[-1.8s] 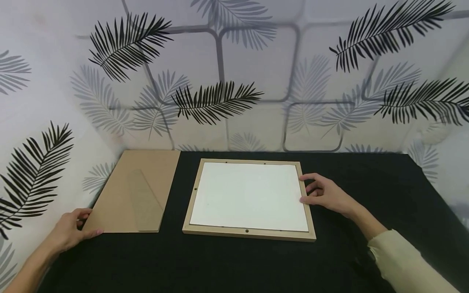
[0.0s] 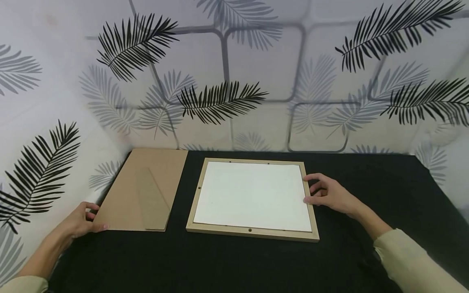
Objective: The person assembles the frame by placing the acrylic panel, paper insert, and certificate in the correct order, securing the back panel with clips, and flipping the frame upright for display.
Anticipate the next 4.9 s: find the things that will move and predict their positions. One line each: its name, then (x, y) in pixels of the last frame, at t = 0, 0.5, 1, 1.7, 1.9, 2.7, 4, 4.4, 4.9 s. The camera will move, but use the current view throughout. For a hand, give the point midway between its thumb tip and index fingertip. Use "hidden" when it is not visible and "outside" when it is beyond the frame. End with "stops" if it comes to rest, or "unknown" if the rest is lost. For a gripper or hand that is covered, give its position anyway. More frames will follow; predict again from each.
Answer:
brown back panel with stand: (144, 189) (142, 186) (140, 184) (145, 189) (144, 190) (140, 177) (225, 161) (238, 167) (250, 167)
right hand: (300, 186) (300, 186) (299, 186) (300, 186) (300, 186) (301, 187) (319, 174) (321, 162) (296, 164)

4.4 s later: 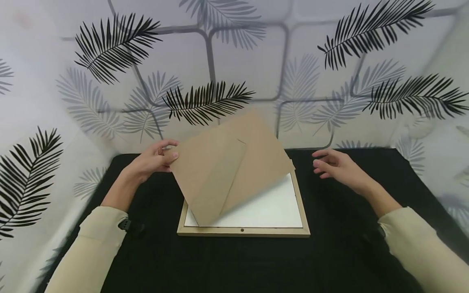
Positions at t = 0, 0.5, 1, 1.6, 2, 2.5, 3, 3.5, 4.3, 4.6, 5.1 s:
brown back panel with stand: (228, 167) (239, 167) (244, 180) (241, 187) (243, 188) (243, 191) stops
left hand: (185, 149) (194, 144) (191, 167) (193, 176) (196, 178) (198, 179) (198, 181) (196, 185) (198, 191) (200, 191) (197, 187)
right hand: (308, 158) (284, 161) (290, 173) (289, 188) (289, 188) (289, 190) stops

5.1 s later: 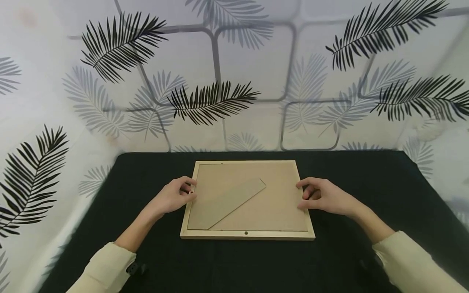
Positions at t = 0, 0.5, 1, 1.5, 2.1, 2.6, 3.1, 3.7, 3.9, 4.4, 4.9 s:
right hand: (294, 193) (295, 191) (295, 191) (292, 182) (293, 184) (293, 184) (294, 184) (288, 171) (287, 171) (288, 173) (293, 181)

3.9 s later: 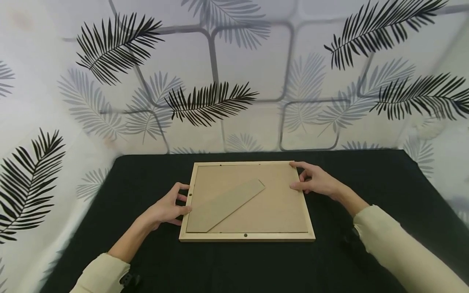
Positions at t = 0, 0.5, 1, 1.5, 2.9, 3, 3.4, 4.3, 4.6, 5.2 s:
right hand: (287, 172) (288, 174) (292, 182) (293, 184) (293, 184) (292, 181) (287, 168) (288, 172) (288, 171) (292, 179)

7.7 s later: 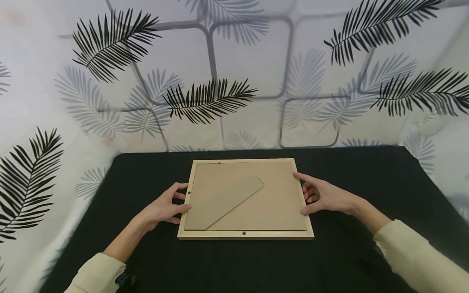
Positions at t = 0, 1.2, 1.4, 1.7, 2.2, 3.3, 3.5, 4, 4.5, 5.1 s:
right hand: (293, 187) (293, 192) (294, 197) (294, 198) (294, 192) (293, 193) (294, 192) (293, 191) (293, 191) (294, 185)

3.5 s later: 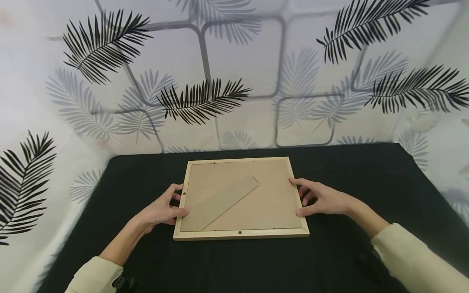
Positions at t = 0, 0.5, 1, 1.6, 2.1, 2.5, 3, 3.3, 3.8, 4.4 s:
right hand: (290, 191) (289, 190) (289, 190) (289, 184) (289, 187) (290, 187) (288, 187) (289, 187) (288, 183) (287, 180)

